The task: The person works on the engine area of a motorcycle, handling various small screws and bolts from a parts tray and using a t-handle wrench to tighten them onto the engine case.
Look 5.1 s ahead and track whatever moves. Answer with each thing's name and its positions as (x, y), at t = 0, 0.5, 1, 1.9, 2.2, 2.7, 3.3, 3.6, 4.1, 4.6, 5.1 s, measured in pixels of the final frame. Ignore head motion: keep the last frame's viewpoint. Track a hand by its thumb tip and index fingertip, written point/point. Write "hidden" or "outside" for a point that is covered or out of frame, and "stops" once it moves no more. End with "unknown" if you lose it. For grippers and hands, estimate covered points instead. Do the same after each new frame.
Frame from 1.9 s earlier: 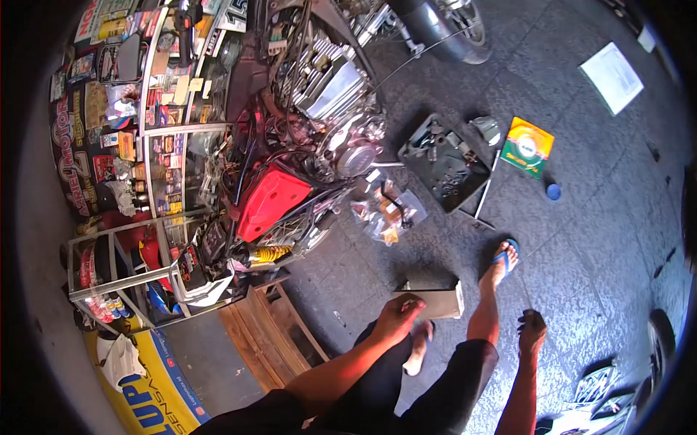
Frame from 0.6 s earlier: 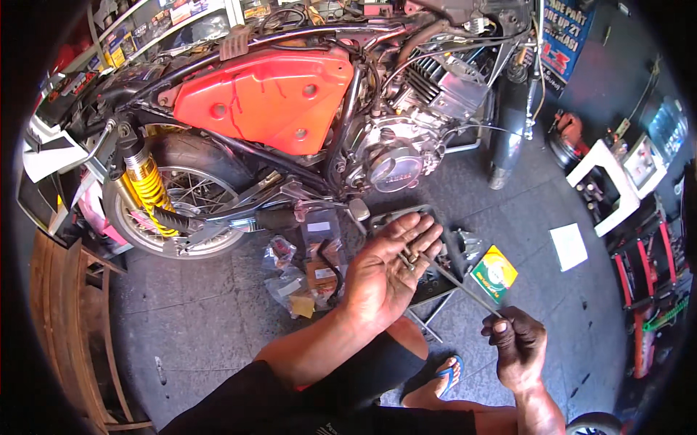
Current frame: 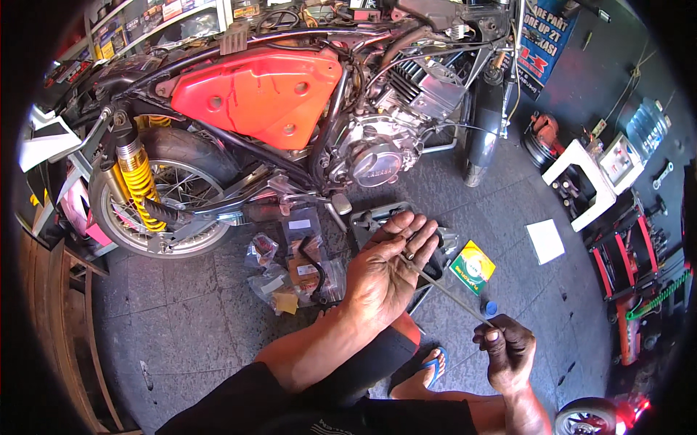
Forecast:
long steel hex key wrench: (452, 296) (444, 292) (455, 253) (466, 303) (461, 304) (419, 317) (416, 322) (421, 320) (435, 307) (427, 308) (383, 267)
long silver bolt: (406, 261) (411, 237) (438, 207) (461, 280) (454, 281) (408, 293) hidden hidden hidden hidden (369, 239)
left hand: (403, 240)/(407, 216) (414, 210)/(428, 188) (435, 182)/(463, 202) (389, 280)/(389, 276) (391, 268)/(390, 265) (400, 284)/(407, 295) (395, 283)/(392, 279) (395, 289)/(393, 288) (419, 296)/(423, 288) (411, 293)/(409, 289) (352, 228)/(356, 233)
right hand: (487, 329)/(478, 335) (472, 338)/(476, 325) (479, 289)/(465, 294) (475, 319)/(465, 323) (470, 319)/(460, 325) (432, 333)/(425, 338) (427, 334)/(419, 341) (431, 333)/(425, 338) (449, 319)/(441, 326) (443, 321)/(436, 329) (398, 287)/(388, 290)

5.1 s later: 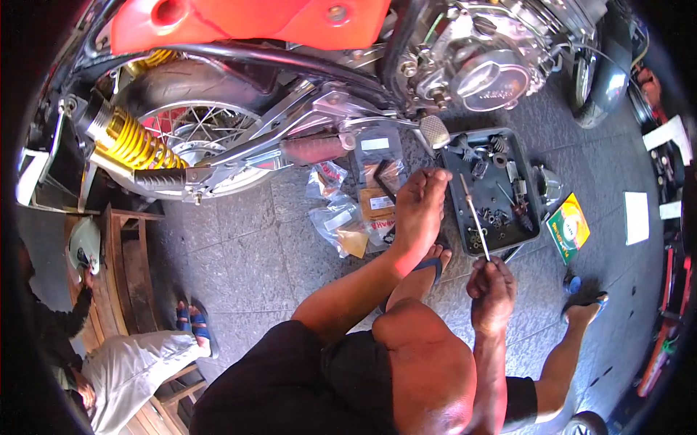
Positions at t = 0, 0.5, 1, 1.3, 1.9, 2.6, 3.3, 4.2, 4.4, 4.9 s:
long steel hex key wrench: (479, 231) (450, 193) (452, 189) (450, 184) (480, 165) (495, 76) (508, 85) (516, 91) (516, 93) (504, 84)
long silver bolt: (465, 187) (433, 150) (436, 147) (434, 144) (463, 109) (461, 21) (472, 30) (477, 35) (477, 34) (472, 32)
left hand: (445, 174)/(450, 180) (427, 142)/(437, 150) (432, 140)/(436, 151) (429, 139)/(437, 148) (465, 133)/(475, 144) (487, 64)/(499, 75) (500, 52)/(503, 69) (487, 45)/(500, 60) stops
right hand: (493, 263)/(479, 265) (464, 228)/(449, 228) (465, 226)/(450, 225) (464, 222)/(449, 222) (492, 206)/(475, 205) (522, 121)/(509, 118) (528, 126)/(521, 118) (537, 120)/(537, 109) (516, 116)/(529, 99) (527, 109)/(513, 104)

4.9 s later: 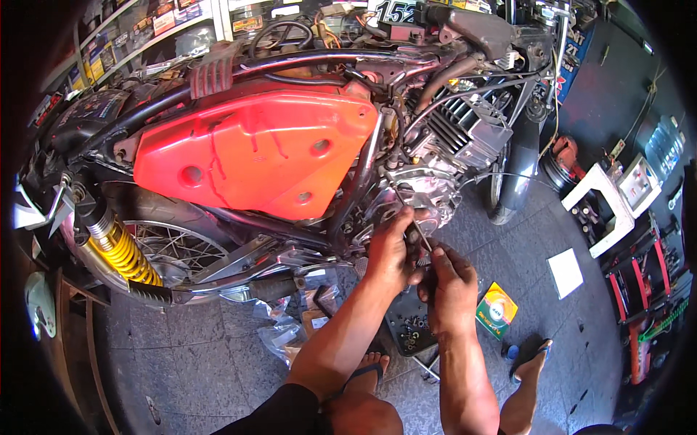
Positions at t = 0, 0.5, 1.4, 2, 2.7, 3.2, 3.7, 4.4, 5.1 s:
long steel hex key wrench: (420, 234) (424, 234) (427, 244) (429, 243) (423, 239) (430, 274) (440, 278) (458, 261) (455, 219)
long silver bolt: (399, 196) (402, 196) (403, 200) (402, 199) (399, 198) (393, 237) (407, 235) (446, 218) (436, 185)
left hand: (410, 206)/(419, 214) (415, 207)/(420, 216) (417, 203)/(419, 217) (418, 206)/(419, 211) (405, 205)/(417, 218) (391, 221)/(401, 209) (416, 230)/(424, 213) (463, 252)/(481, 246) (458, 218)/(475, 224)
right hand: (435, 252)/(427, 247) (439, 253)/(433, 244) (442, 271)/(461, 250) (428, 262)/(461, 238) (443, 243)/(425, 249) (457, 293)/(448, 289) (469, 306)/(460, 301) (474, 303)/(466, 297) (477, 244)/(469, 242)

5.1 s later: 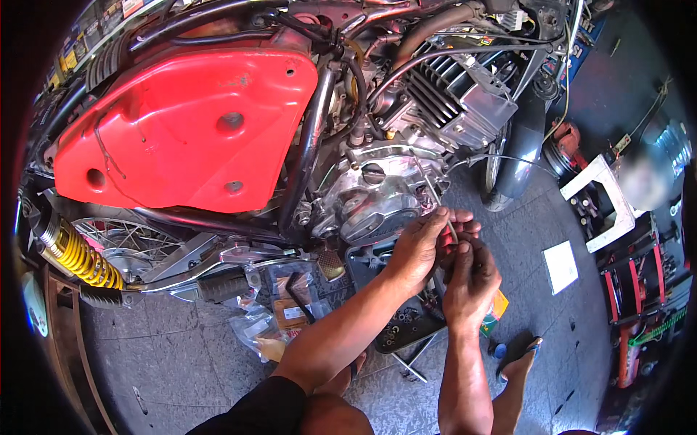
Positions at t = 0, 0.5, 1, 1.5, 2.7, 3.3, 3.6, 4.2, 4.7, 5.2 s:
long steel hex key wrench: (440, 209) (459, 224) (459, 214) (441, 193) (450, 282) (411, 305) (473, 292) (453, 290) (443, 299) (444, 301)
long silver bolt: (418, 165) (436, 186) (429, 173) (426, 171) (426, 247) (398, 274) (385, 274) (411, 289) (422, 294) (424, 294)
left hand: (443, 209)/(466, 216) (447, 202)/(455, 208) (449, 194)/(455, 192) (445, 197)/(421, 166) (426, 254)/(422, 257) (395, 278)/(393, 279) (383, 275)/(389, 279) (409, 284)/(420, 288) (420, 291)/(428, 291) (417, 290)/(424, 292)
right hand: (466, 242)/(456, 238) (471, 250)/(480, 238) (474, 226)/(456, 230) (461, 226)/(453, 221) (436, 304)/(436, 300) (402, 321)/(403, 319) (456, 297)/(460, 300) (436, 303)/(438, 296) (420, 311)/(428, 302) (425, 309)/(432, 301)

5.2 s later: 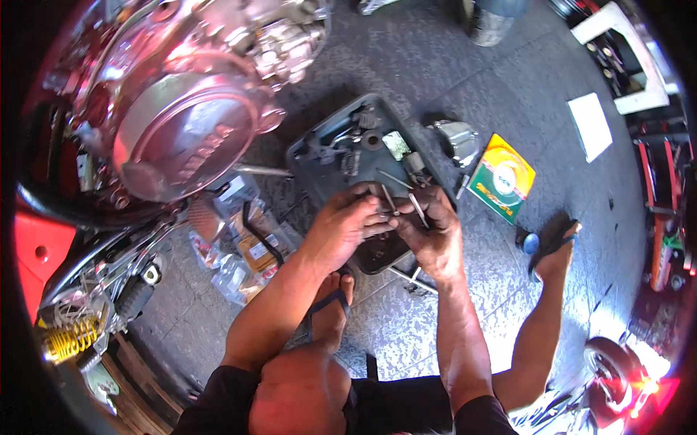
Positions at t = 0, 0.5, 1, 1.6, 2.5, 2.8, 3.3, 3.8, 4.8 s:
long steel hex key wrench: (419, 212) (496, 174) (490, 166) (475, 219) (465, 237) stops
long silver bolt: (389, 199) (363, 193) (355, 188) (333, 188) (340, 193) (335, 202) hidden hidden (346, 219)
short steel bolt: hidden hidden hidden hidden hidden (406, 212) (424, 226) (414, 226) (382, 225)
left hand: (374, 197)/(390, 194) (361, 193)/(374, 189) (350, 187)/(362, 179) (325, 178)/(336, 176) (336, 180)/(344, 181) (331, 188)/(338, 189) (366, 240)/(362, 236) (371, 239)/(367, 231) (323, 195)/(358, 197)
right hand: (401, 218)/(409, 204) (472, 176)/(474, 178) (469, 167)/(475, 176) (468, 224)/(474, 222) (381, 224)/(389, 220) (399, 212)/(403, 203) (417, 223)/(423, 219) (393, 238)/(395, 226) (386, 231)/(384, 211)

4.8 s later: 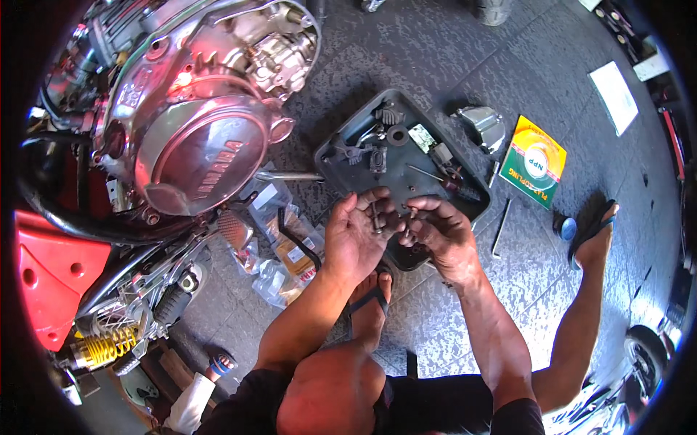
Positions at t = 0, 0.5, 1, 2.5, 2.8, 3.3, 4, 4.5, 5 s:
long silver bolt: (375, 217) (392, 220) hidden (366, 210) (376, 212) (365, 213) (364, 227) (414, 253) (414, 264)
short steel bolt: (411, 221) (408, 232) hidden outside (303, 0) outside hidden hidden hidden
left hand: (349, 196)/(384, 194) (353, 196)/(401, 193) (379, 205)/(396, 196) (362, 189)/(371, 186) (368, 191)/(378, 188) (356, 193)/(372, 191) (357, 203)/(370, 193) (411, 230)/(420, 217) (397, 245)/(417, 231)
right hand: (414, 226)/(412, 206) (411, 236)/(409, 225) (406, 237)/(411, 224) (302, 1)/(306, 5) outside/(316, 11) outside/(327, 17) (433, 168)/(431, 172) (422, 267)/(427, 254) (422, 272)/(425, 263)

